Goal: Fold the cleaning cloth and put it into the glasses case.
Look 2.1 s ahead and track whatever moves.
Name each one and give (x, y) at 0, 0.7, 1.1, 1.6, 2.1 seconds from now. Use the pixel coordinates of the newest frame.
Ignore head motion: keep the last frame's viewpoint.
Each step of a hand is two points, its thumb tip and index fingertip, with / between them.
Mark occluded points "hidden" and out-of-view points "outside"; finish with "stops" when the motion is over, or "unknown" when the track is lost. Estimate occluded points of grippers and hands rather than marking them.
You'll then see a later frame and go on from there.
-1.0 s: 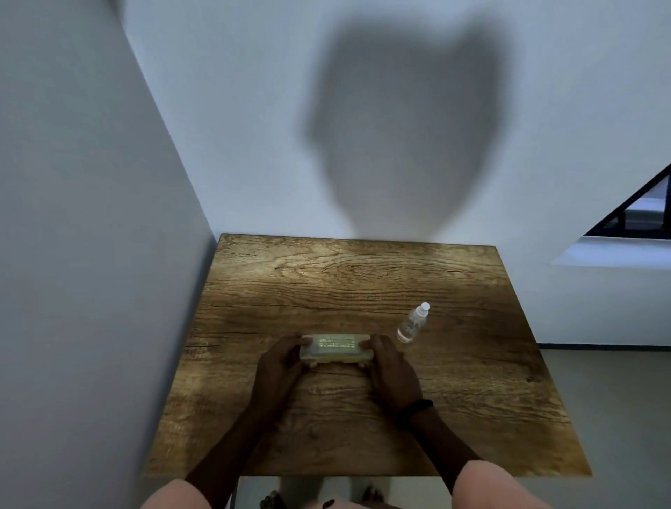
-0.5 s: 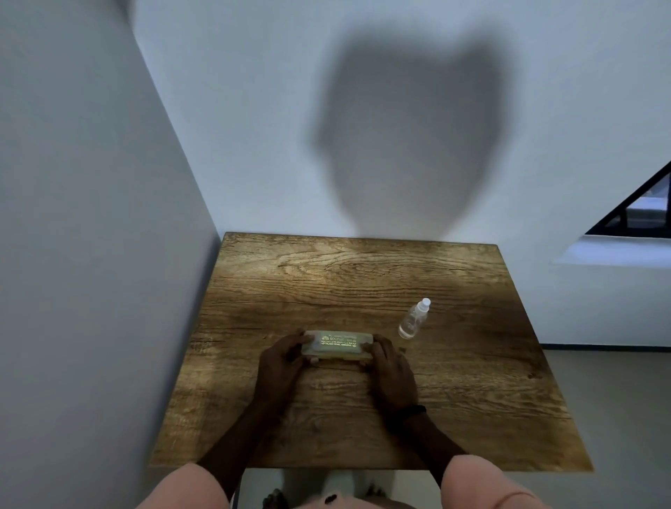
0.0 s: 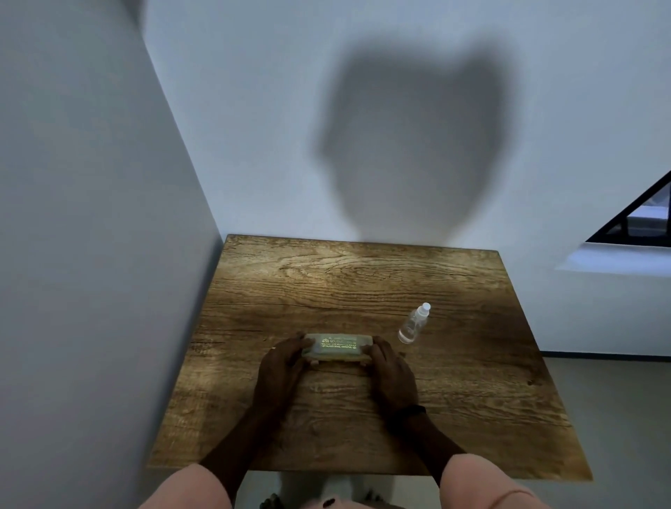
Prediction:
small clear spray bottle: (414, 324) (414, 324) (414, 324) (413, 322) (393, 333)
right hand: (369, 366)/(363, 347) (382, 370)/(392, 346) (407, 348)/(452, 312) (403, 332)/(413, 318) (387, 342)/(392, 326)

